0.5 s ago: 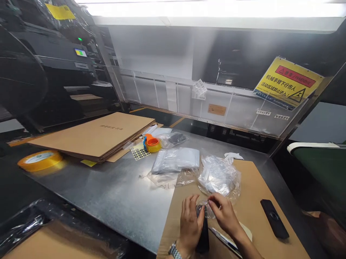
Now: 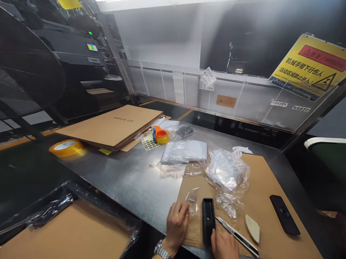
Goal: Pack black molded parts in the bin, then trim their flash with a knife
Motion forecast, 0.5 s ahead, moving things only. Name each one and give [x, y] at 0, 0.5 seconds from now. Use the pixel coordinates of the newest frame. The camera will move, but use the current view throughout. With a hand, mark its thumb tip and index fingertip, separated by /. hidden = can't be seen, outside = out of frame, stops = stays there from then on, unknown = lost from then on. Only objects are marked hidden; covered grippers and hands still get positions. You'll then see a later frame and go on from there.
small clear plastic bag: [191, 201] [193, 211]
left hand: [185, 208]/[190, 207] [191, 215]/[194, 217]

